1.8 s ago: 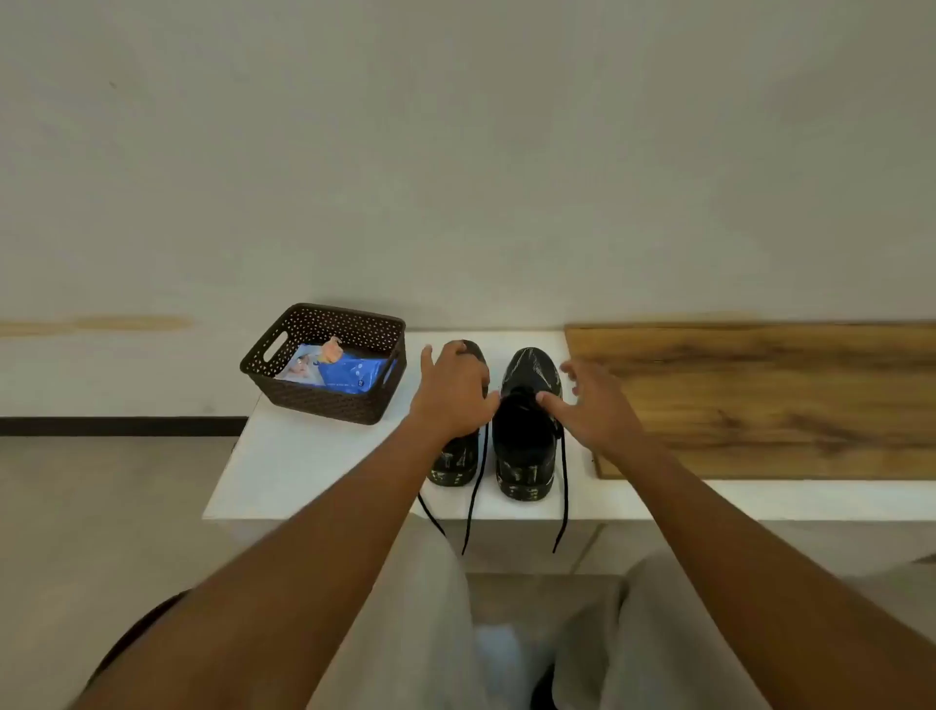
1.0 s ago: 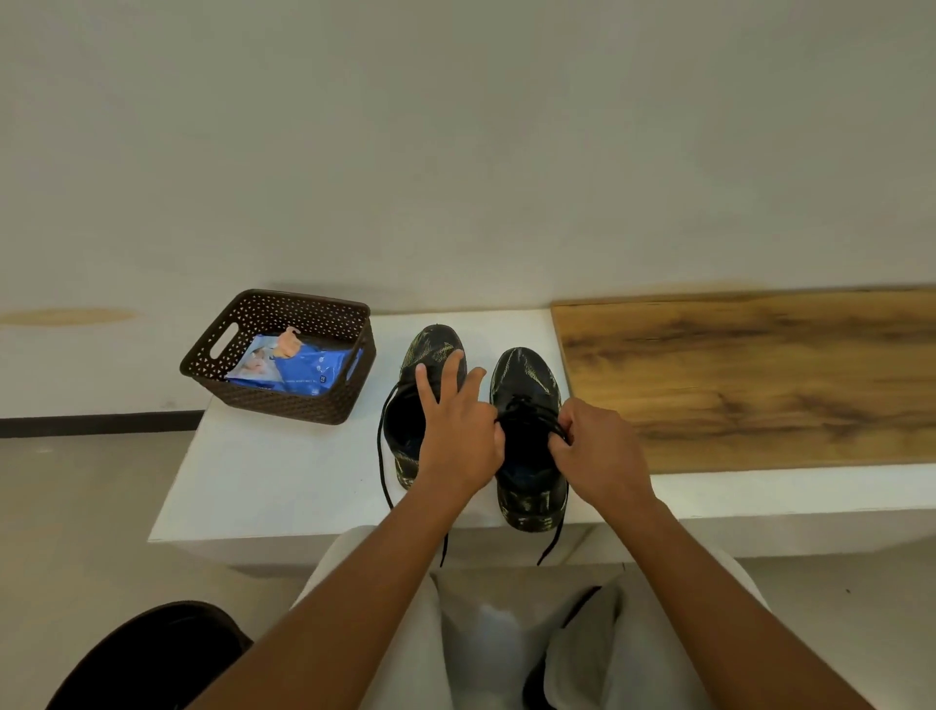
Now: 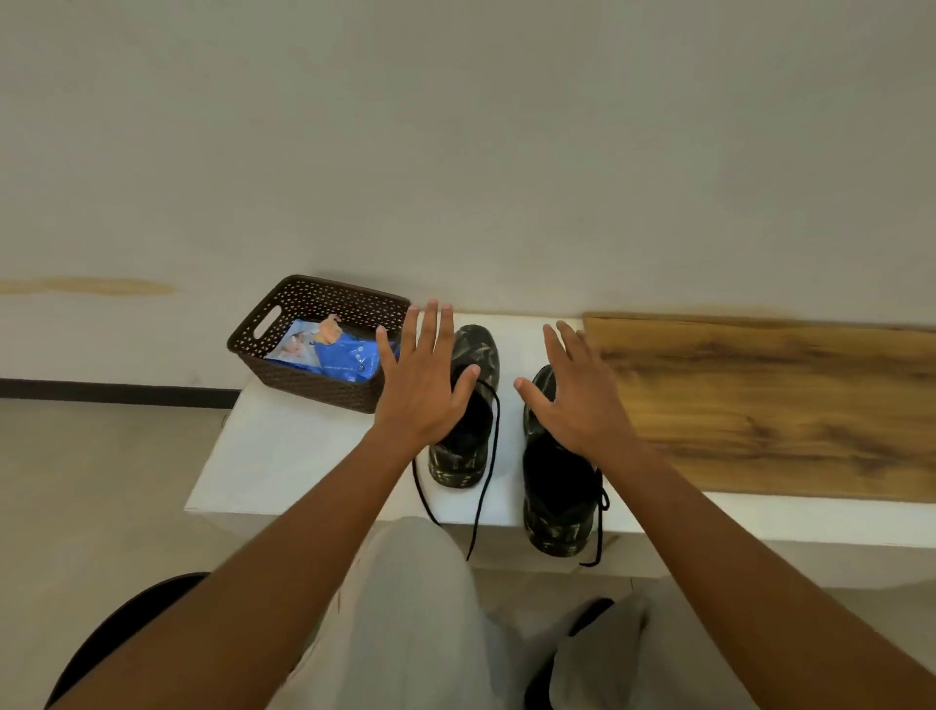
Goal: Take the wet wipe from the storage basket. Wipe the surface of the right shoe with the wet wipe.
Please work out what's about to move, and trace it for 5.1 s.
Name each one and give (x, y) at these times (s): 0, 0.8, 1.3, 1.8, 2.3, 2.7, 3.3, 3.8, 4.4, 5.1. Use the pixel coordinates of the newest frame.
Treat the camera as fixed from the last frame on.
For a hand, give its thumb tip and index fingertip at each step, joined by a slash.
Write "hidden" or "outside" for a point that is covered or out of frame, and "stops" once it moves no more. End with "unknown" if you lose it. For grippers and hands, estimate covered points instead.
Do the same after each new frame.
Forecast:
peach wet wipe: (328, 329) (321, 328) (327, 332) (328, 310) (402, 307) (538, 336) (594, 373) stops
left hand: (473, 363)/(443, 307) (297, 339)/(292, 330) (310, 355)/(309, 340) (309, 357)/(311, 341) (368, 338)/(351, 290) (478, 363)/(457, 314) (564, 416)/(565, 405) (582, 480)/(591, 469) (495, 503)/(497, 499) (400, 494)/(424, 502)
right hand: (520, 376)/(553, 325) (321, 330)/(330, 305) (323, 330)/(337, 335) (326, 295)/(334, 306) (408, 290)/(416, 305) (555, 322)/(552, 335) (619, 364)/(609, 370) stops

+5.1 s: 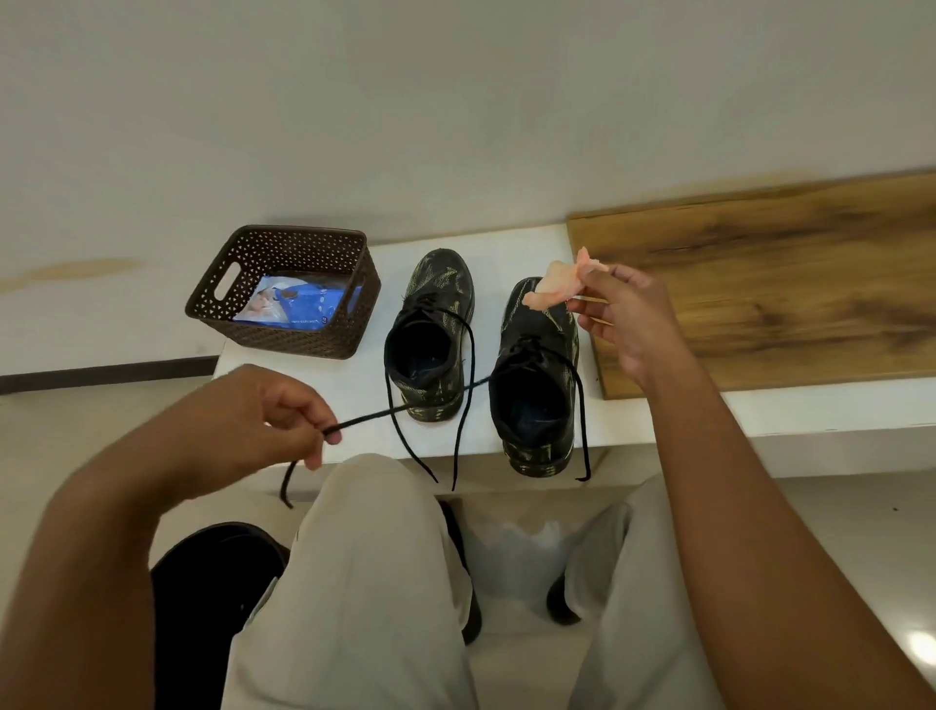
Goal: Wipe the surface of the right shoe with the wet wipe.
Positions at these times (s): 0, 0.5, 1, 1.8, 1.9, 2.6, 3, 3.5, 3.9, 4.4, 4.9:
black right shoe with yellow marks: (535, 376) (535, 376) (540, 371) (552, 354) (548, 345) (468, 579) outside hidden hidden hidden hidden
peach wet wipe: (562, 281) (550, 289) (552, 284) (572, 261) (576, 259) (677, 642) hidden hidden hidden hidden hidden
left hand: (321, 441)/(343, 446) (430, 392)/(434, 358) (544, 370)/(542, 379) (554, 328)/(558, 323) (549, 325)/(555, 317) (419, 659)/(492, 514) unknown
right hand: (581, 268)/(576, 277) (570, 276)/(566, 282) (571, 272)/(569, 278) (594, 255)/(588, 259) (601, 252)/(596, 254) (903, 641)/(822, 681) unknown

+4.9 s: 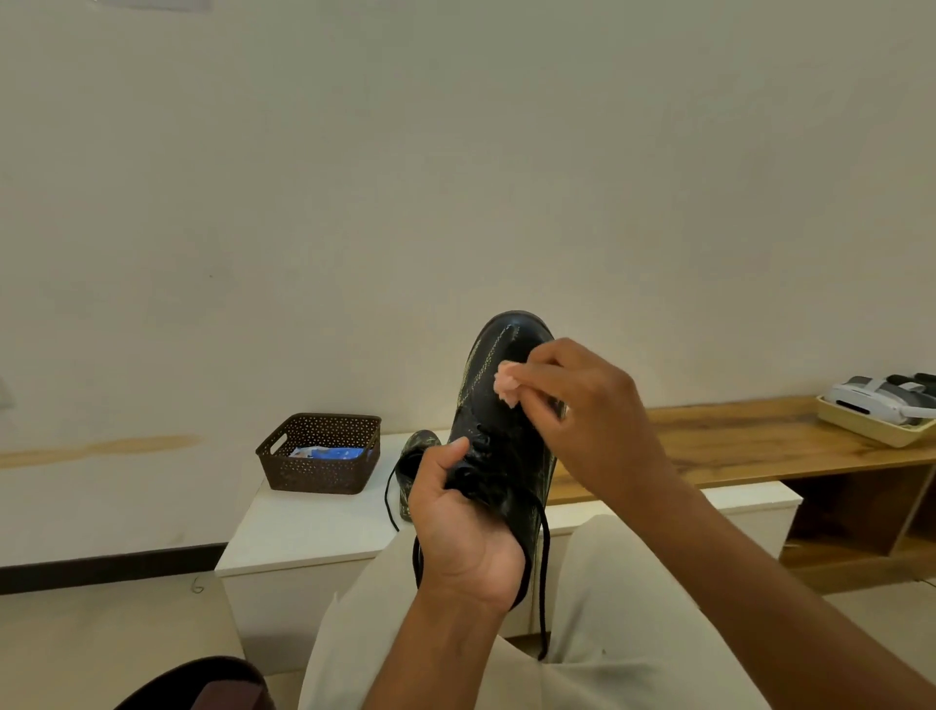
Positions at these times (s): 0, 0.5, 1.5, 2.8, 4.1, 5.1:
black right shoe with yellow marks: (494, 444) (489, 452) (505, 468) (497, 444) (460, 482) (467, 495)
peach wet wipe: (507, 382) (519, 412) (564, 383) (555, 360) (533, 382) (551, 383)
left hand: (480, 439)/(508, 410) (463, 443)/(503, 413) (456, 451)/(492, 428) (488, 463)/(502, 413) (548, 510)/(518, 543) (557, 519)/(516, 545)
right hand: (514, 376)/(514, 381) (528, 413)/(525, 409) (564, 386)/(567, 382) (559, 357)/(559, 348) (539, 381)/(536, 387) (552, 383)/(546, 384)

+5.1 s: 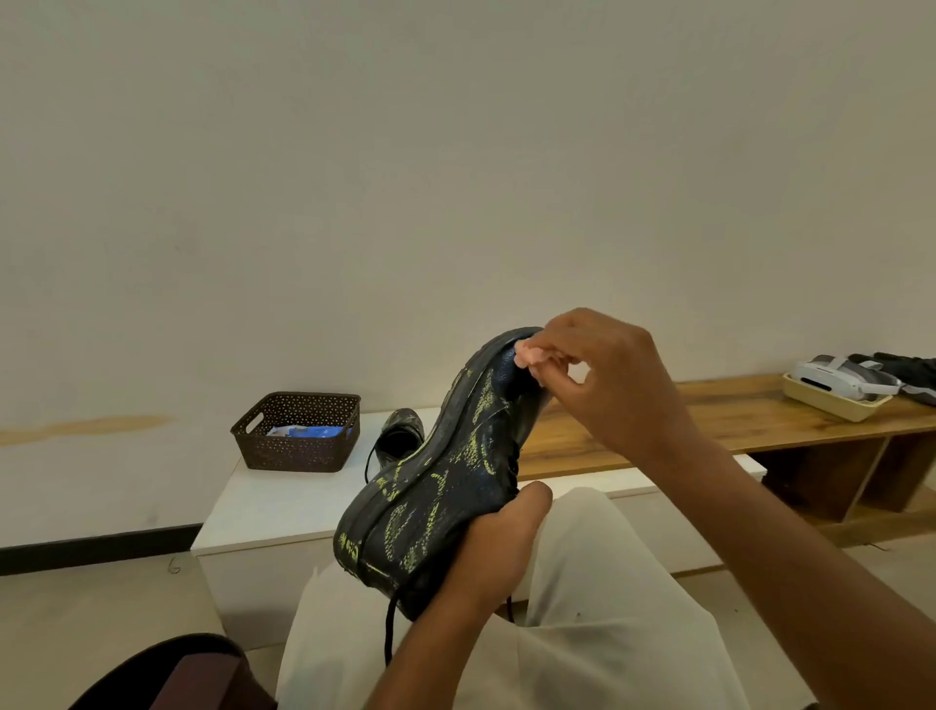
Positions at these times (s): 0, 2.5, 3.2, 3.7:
black right shoe with yellow marks: (446, 466) (443, 489) (446, 501) (459, 506)
peach wet wipe: (531, 354) (529, 398) (515, 442) (541, 445)
left hand: (535, 488)/(495, 514) (542, 492)/(533, 534) (538, 502)/(513, 535) (558, 514)/(528, 546)
right hand: (532, 355)/(526, 356) (538, 405)/(513, 410) (525, 432)/(500, 449) (552, 434)/(530, 453)

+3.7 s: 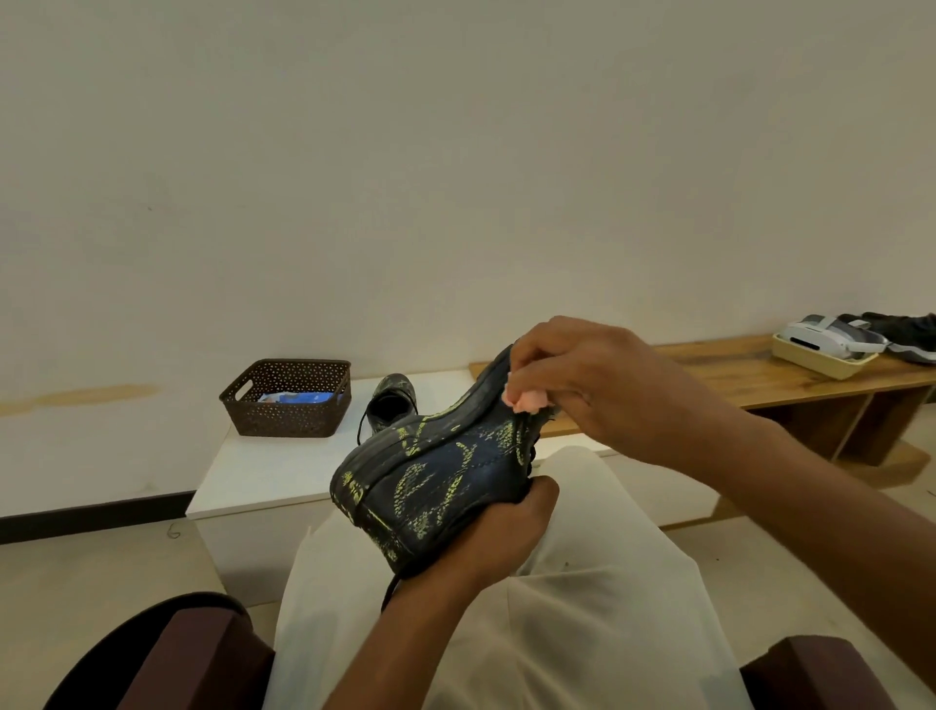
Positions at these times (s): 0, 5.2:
peach wet wipe: (528, 398) (444, 355)
right hand: (539, 388)/(517, 407) (462, 352)/(442, 347)

